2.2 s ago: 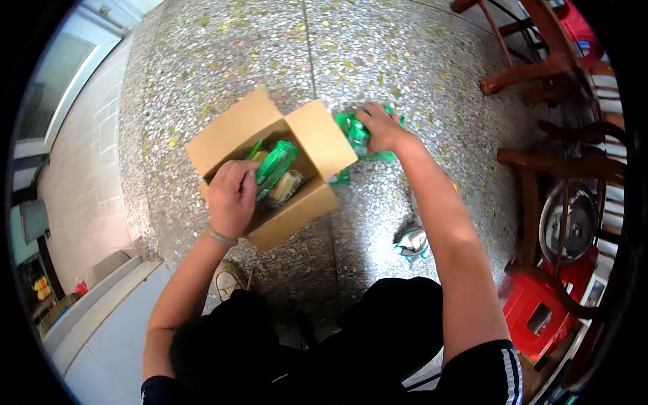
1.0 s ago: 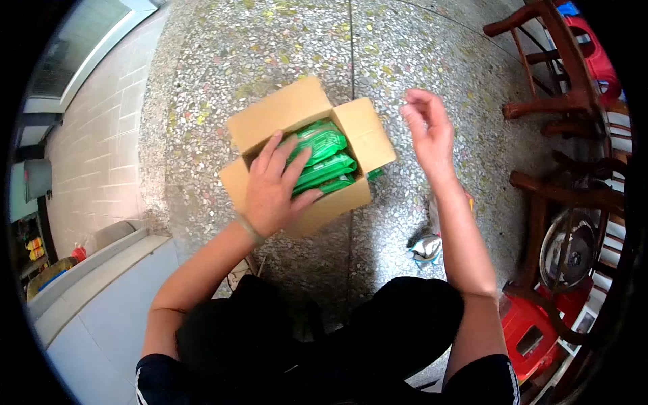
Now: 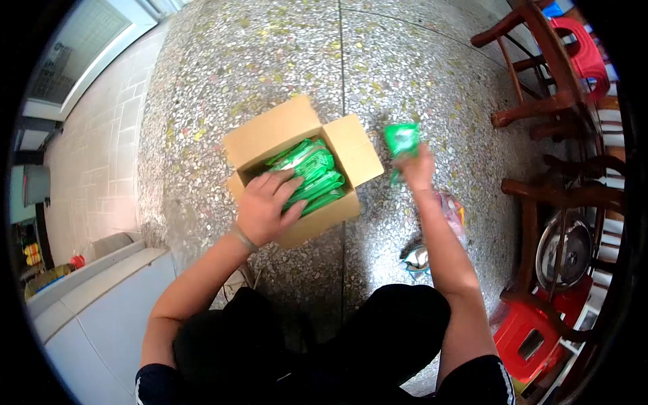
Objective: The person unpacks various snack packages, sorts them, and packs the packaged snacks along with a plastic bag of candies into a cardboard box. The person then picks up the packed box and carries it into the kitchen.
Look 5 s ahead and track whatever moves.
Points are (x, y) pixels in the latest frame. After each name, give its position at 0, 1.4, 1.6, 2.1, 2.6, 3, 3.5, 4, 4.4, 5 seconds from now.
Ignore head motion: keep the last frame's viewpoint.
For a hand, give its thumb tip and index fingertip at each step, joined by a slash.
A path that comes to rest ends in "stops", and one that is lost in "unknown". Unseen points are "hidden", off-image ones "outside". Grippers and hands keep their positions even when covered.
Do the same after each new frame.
bunch of green snack packets: (309, 175) (362, 190) stops
clear plastic bag of candies: (452, 216) (460, 221) (500, 221) (508, 221) (498, 205) (499, 208) (498, 207) (501, 209) (464, 225) (477, 239)
left hand: (300, 202)/(298, 180) (292, 198)/(300, 193) (323, 201)/(338, 191) (500, 225)/(496, 204) (471, 198)/(471, 186) (457, 211)/(466, 196) (450, 215)/(462, 189) (442, 217)/(460, 199) (427, 208)/(446, 186) (449, 219)/(447, 203)
right hand: (390, 162)/(407, 140) (457, 238)/(466, 225) (506, 235)/(511, 225) (492, 224)/(491, 211) (473, 239)/(504, 203) (483, 233)/(502, 210) (484, 236)/(501, 212) (483, 250)/(505, 220) (477, 238)/(471, 205) (483, 241)/(493, 214)

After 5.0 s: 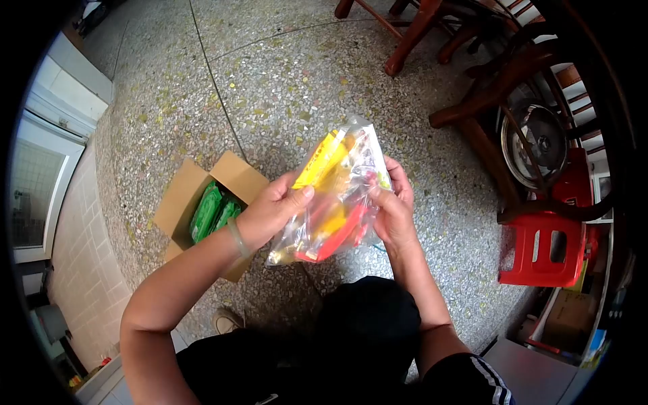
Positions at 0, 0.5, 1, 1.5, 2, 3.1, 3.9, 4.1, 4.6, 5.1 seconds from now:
clear plastic bag of candies: (332, 194) (332, 194) (363, 176) (363, 199) (342, 200) (324, 204) (302, 190) (304, 190) (307, 189) (309, 180)
left hand: (311, 190)/(316, 177) (301, 183)/(310, 192) (339, 239)/(351, 201) (318, 193)/(316, 163) (308, 179)/(319, 183) (284, 165)/(302, 170) (256, 155)/(275, 159) stops
right hand: (371, 188)/(374, 157) (372, 184)/(374, 162) (372, 172)/(364, 159) (377, 169)/(357, 167) (356, 181)/(352, 173) (342, 182)/(329, 180) (335, 196)/(330, 178) (334, 198)/(330, 176) (334, 200)/(332, 174) (372, 169)/(342, 171)

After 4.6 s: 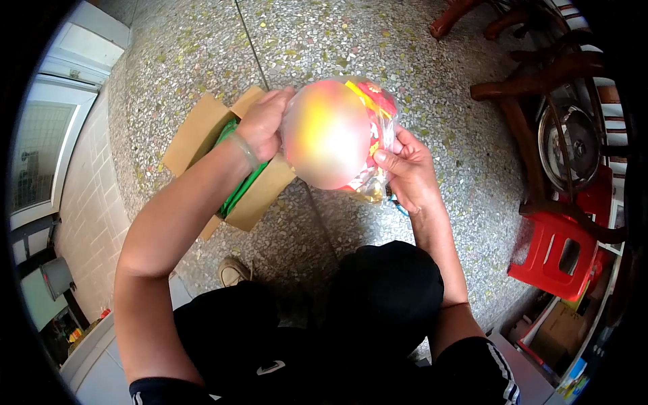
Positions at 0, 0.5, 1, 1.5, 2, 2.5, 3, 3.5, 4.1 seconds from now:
clear plastic bag of candies: (339, 137) (342, 127) (366, 113) (371, 119) (363, 126) (321, 135) (329, 99) (136, 97) (231, 160)
left hand: (289, 88)/(304, 93) (290, 87)/(308, 94) (322, 105)/(323, 97) (324, 100)/(327, 98) (315, 89)/(327, 95) (313, 88)/(322, 95) (295, 57)/(308, 68) (66, 89)/(91, 57) (167, 165)/(161, 154)
right hand: (376, 150)/(375, 122) (423, 123)/(384, 121) (417, 130)/(409, 117) (434, 128)/(418, 123) (435, 126)/(412, 130) (425, 118)/(422, 97) (258, 195)/(221, 191) (394, 160)/(383, 143) (411, 201)/(416, 180)

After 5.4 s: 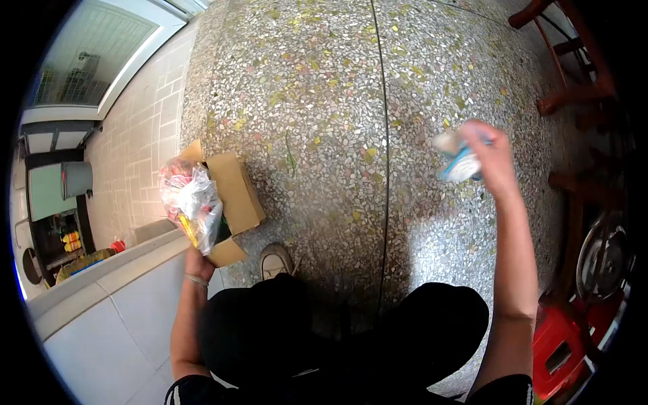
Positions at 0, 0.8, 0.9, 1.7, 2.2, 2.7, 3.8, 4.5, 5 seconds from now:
open cardboard box: (221, 206) (220, 201) (221, 198) (228, 196) outside hidden hidden hidden hidden
clear plastic bag of candies: (191, 202) (195, 205) (194, 205) (198, 193) (199, 395) hidden hidden hidden hidden
small blue and white packet: (459, 159) (339, 167) (372, 165) (425, 369) outside hidden hidden hidden hidden
left hand: (197, 231)/(208, 226) (198, 231)/(204, 224) (198, 232)/(204, 225) (207, 228)/(216, 226) outside/(233, 400) unknown
right hand: (459, 132)/(456, 134) (327, 146)/(328, 145) (359, 146)/(359, 146) (434, 345)/(436, 334) outside unknown

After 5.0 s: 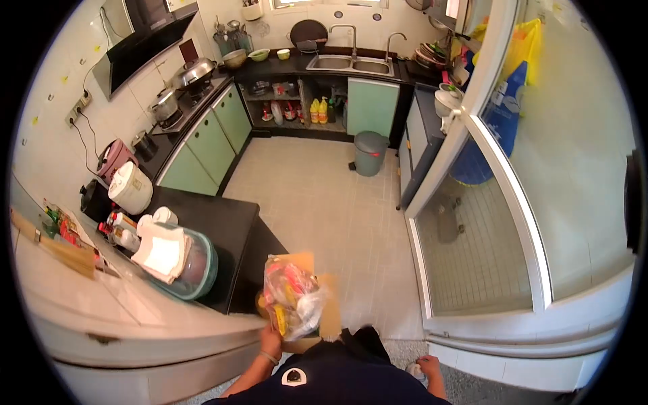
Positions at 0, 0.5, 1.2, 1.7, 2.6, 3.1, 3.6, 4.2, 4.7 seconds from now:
open cardboard box: (307, 302) (317, 208) (288, 143) (281, 141) (296, 125) (281, 145) (302, 206) (376, 257) (406, 327)
clear plastic bag of candies: (292, 297) (306, 205) (271, 141) (264, 140) (281, 119) (271, 151) (301, 221) (394, 272) (422, 337)
small blue and white packet: (415, 371) (419, 293) (411, 196) (387, 149) (375, 129) (375, 147) (335, 134) (307, 194) (316, 241)
left hand: (276, 321)/(282, 319) (299, 227)/(303, 226) (277, 153)/(280, 153) (274, 150)/(275, 151) (300, 120)/(301, 128) (285, 154)/(286, 154) (327, 203)/(321, 206) (393, 243)/(389, 247) (433, 307)/(428, 311)
right hand: (416, 361)/(418, 361) (433, 305)/(434, 308) (406, 191)/(409, 193) (384, 144)/(386, 145) (373, 125)/(371, 126) (368, 143)/(369, 144) (326, 134)/(329, 134) (297, 200)/(296, 201) (311, 253)/(310, 252)

